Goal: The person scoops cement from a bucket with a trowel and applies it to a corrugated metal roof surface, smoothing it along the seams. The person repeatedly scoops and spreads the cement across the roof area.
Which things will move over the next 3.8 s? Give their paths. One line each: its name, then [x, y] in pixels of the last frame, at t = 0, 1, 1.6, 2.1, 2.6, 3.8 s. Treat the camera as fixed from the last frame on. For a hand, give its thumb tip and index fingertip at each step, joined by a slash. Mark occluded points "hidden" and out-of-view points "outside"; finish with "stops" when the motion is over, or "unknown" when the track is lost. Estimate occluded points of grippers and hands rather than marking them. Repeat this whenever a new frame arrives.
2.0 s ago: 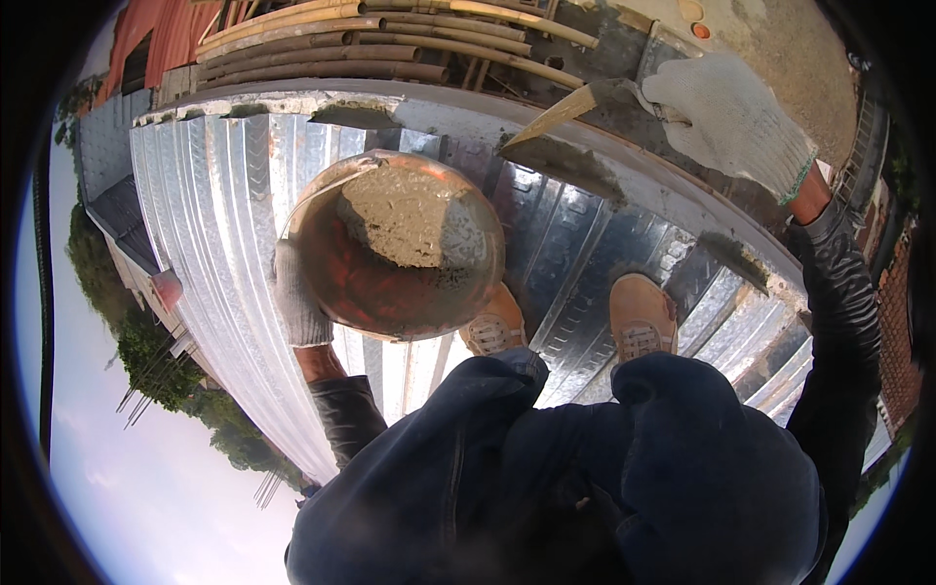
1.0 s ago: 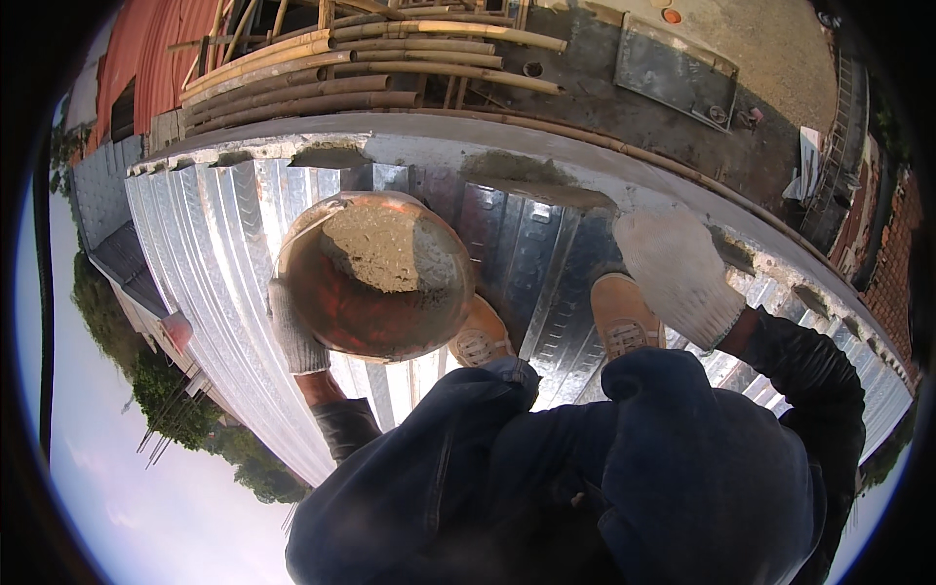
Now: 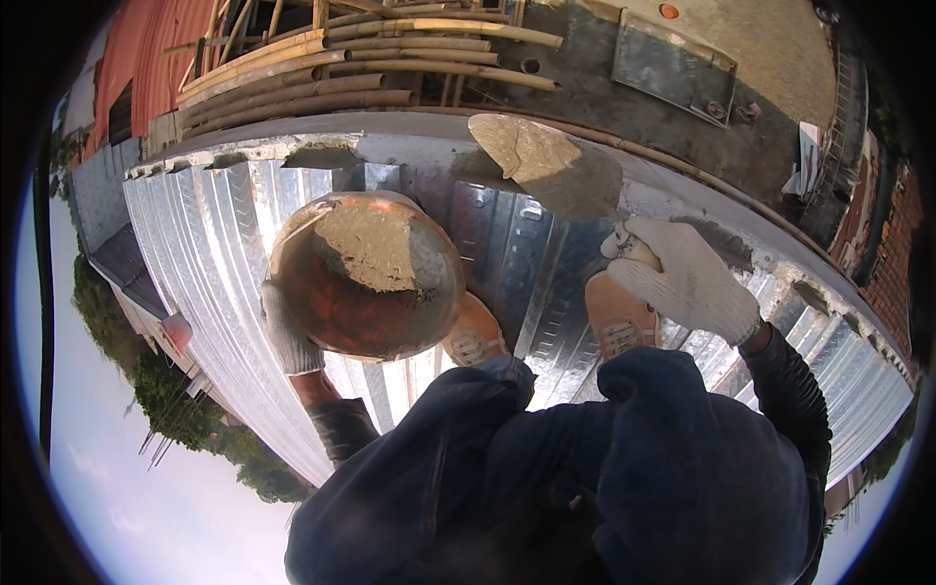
metal trowel with wooden handle: [567, 175] [568, 183] [602, 189] [621, 222] [559, 199] [565, 195]
right hand: [617, 266]/[624, 255] [612, 260]/[620, 241] [653, 258]/[661, 242] [666, 293]/[680, 283] [609, 270]/[618, 253] [619, 261]/[625, 243]

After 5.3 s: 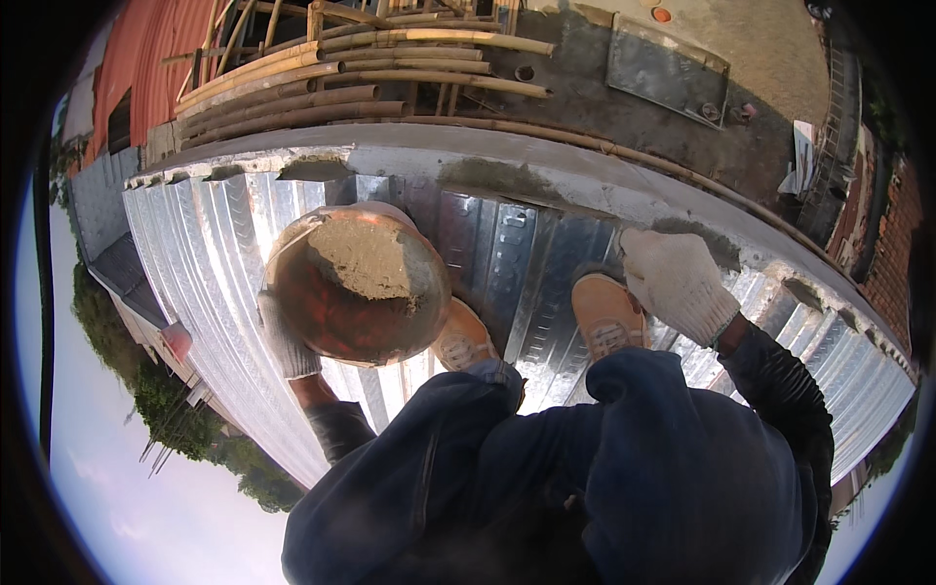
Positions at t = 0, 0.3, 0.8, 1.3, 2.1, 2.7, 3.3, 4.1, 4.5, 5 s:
orange bucket of cement: [357, 284] [354, 284] [355, 285] [357, 286] [392, 267] [384, 262] [381, 276] [394, 236] [394, 235] [395, 254]
metal trowel with wooden handle: [573, 209] [607, 232] [623, 230] [599, 244] [513, 226] [421, 269] [404, 281] [468, 222] [454, 246] [469, 232]
left hand: [264, 298]/[278, 285] [264, 300]/[278, 286] [261, 299]/[278, 282] [264, 299]/[278, 282] [275, 288]/[286, 274] [285, 253]/[298, 245] [289, 298]/[299, 288] [300, 219]/[312, 230] [302, 215]/[312, 227] [332, 263]/[329, 264]
right hand: [634, 270]/[637, 256] [652, 300]/[666, 289] [644, 315]/[650, 313] [621, 335]/[630, 324] [573, 321]/[599, 289] [488, 315]/[490, 288] [496, 335]/[486, 309] [582, 278]/[556, 249] [545, 271]/[531, 258] [543, 321]/[553, 298]

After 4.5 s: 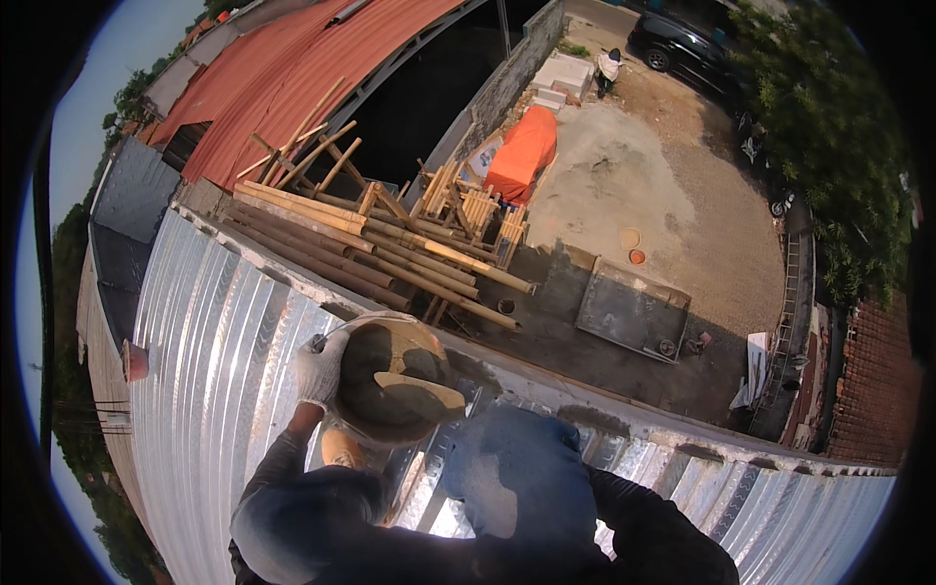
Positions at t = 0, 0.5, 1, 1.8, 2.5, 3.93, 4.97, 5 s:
orange bucket of cement: [390, 377] [389, 388] [301, 379] [270, 387] [268, 411] [259, 420] [278, 328] [276, 325]
metal trowel with wooden handle: [429, 395] [442, 386] [460, 362] [273, 308] [352, 286] [367, 319] [320, 323] [314, 322]
left hand: [342, 334]/[339, 347] [344, 376]/[341, 375] [261, 388]/[261, 370] [251, 421]/[249, 411] [243, 438]/[245, 432] [241, 436]/[242, 432] [241, 319]/[243, 324] [243, 312]/[245, 320]
right hand: [484, 423]/[476, 417] [476, 448]/[485, 439] [456, 442]/[466, 437] [297, 392]/[308, 381] [371, 314]/[379, 303] [399, 355]/[404, 347] [341, 351]/[350, 339] [334, 349]/[342, 337]

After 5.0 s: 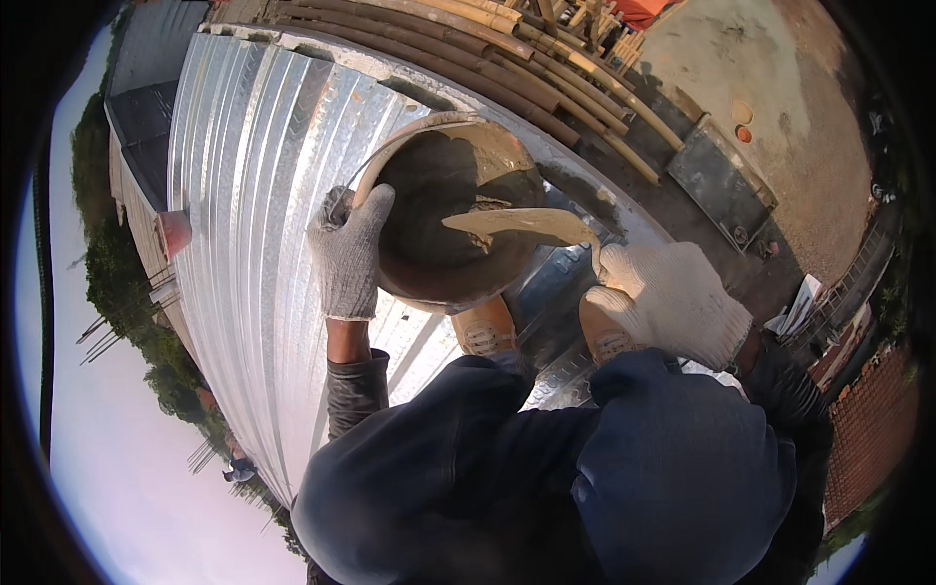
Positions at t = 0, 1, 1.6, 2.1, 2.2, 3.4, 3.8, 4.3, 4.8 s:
orange bucket of cement: [446, 212] [422, 213] [401, 223] [399, 222] [401, 221] [428, 212] [427, 211] [419, 214] [413, 215]
metal trowel with wooden handle: [547, 227] [516, 243] [583, 207] [609, 215] [593, 192] [632, 247] [631, 233] [630, 226] [615, 228]
left hand: [371, 194]/[372, 200] [317, 180]/[333, 178] [293, 204]/[314, 204] [291, 205]/[312, 205] [293, 203]/[313, 204] [326, 185]/[342, 182] [324, 180]/[339, 178] [311, 191]/[326, 189] [302, 193]/[317, 191]
right hand: [600, 299]/[612, 276] [586, 305]/[592, 287] [624, 288]/[628, 268] [650, 294]/[657, 281] [634, 266]/[637, 253] [664, 319]/[671, 312] [674, 300]/[677, 285] [679, 282]/[685, 270] [651, 299]/[658, 288]

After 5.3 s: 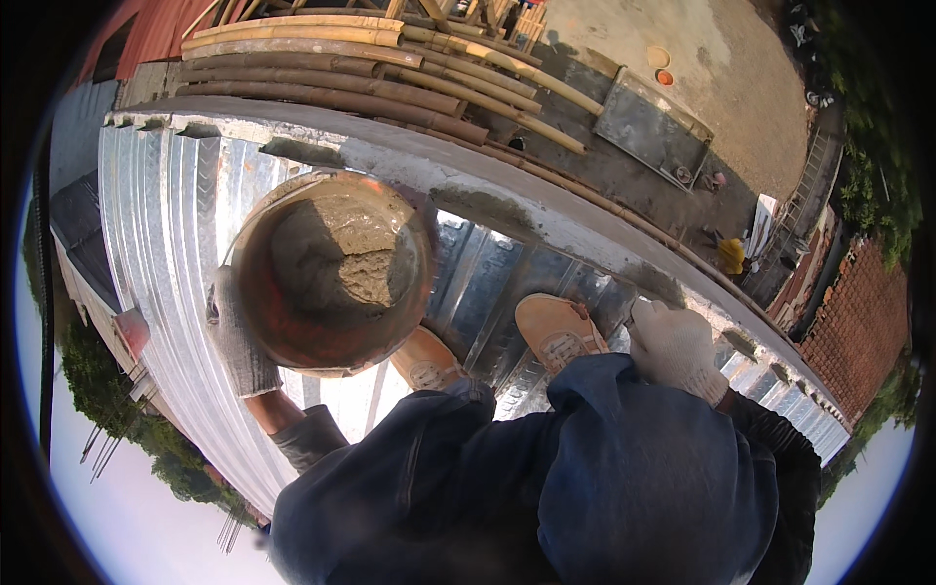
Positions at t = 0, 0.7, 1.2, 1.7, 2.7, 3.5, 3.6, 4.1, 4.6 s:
orange bucket of cement: [332, 272] [354, 265] [345, 267] [326, 286] [328, 286] [328, 293] stops
metal trowel with wooden handle: [597, 269] [401, 290] [408, 313] [494, 211] [426, 160] [499, 169] [505, 192] [516, 234] [553, 223]
left hand: [221, 279]/[236, 272] [250, 254]/[262, 250] [234, 270]/[254, 263] [218, 308]/[238, 298] [222, 308]/[240, 299] [223, 317]/[238, 308] [222, 317]/[237, 307] [218, 309]/[233, 299] [216, 307]/[234, 296]
right hand: [636, 332]/[643, 320] [496, 328]/[465, 304] [505, 364]/[491, 333] [555, 275]/[557, 257] [507, 136]/[491, 128] [571, 218]/[573, 200] [566, 241]/[567, 224] [579, 297]/[575, 281] [600, 296]/[606, 280]

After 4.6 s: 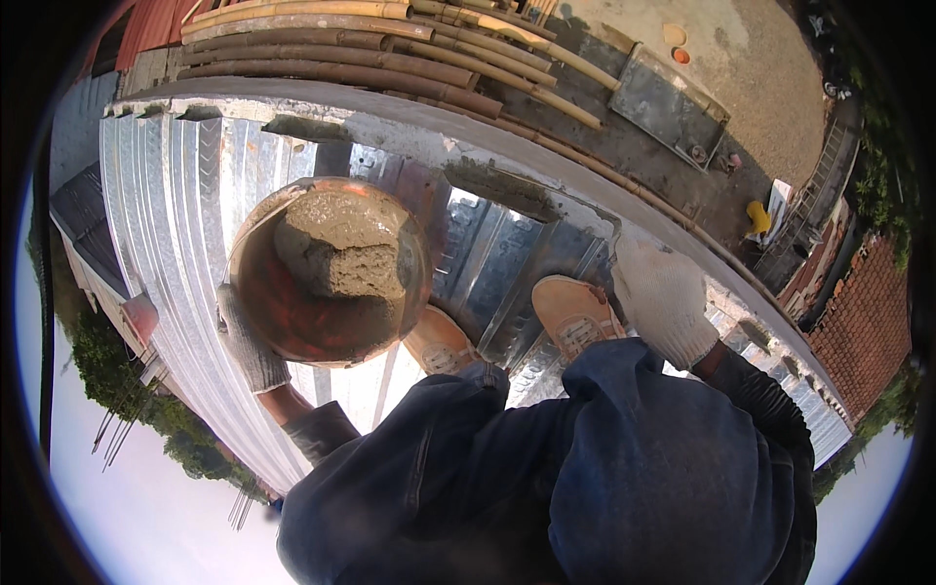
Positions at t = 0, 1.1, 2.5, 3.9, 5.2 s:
orange bucket of cement: [331, 271] [329, 267] [330, 269] [365, 249] [336, 260]
metal trowel with wooden handle: [573, 202] [567, 198] [616, 284] [414, 267] [545, 221]
left hand: [222, 292]/[240, 280] [227, 290]/[241, 277] [227, 294]/[240, 281] [260, 251]/[274, 244] [226, 286]/[242, 276]
right hand: [620, 280]/[626, 264] [623, 273]/[629, 255] [677, 324]/[673, 352] [506, 310]/[473, 283] [602, 300]/[606, 276]

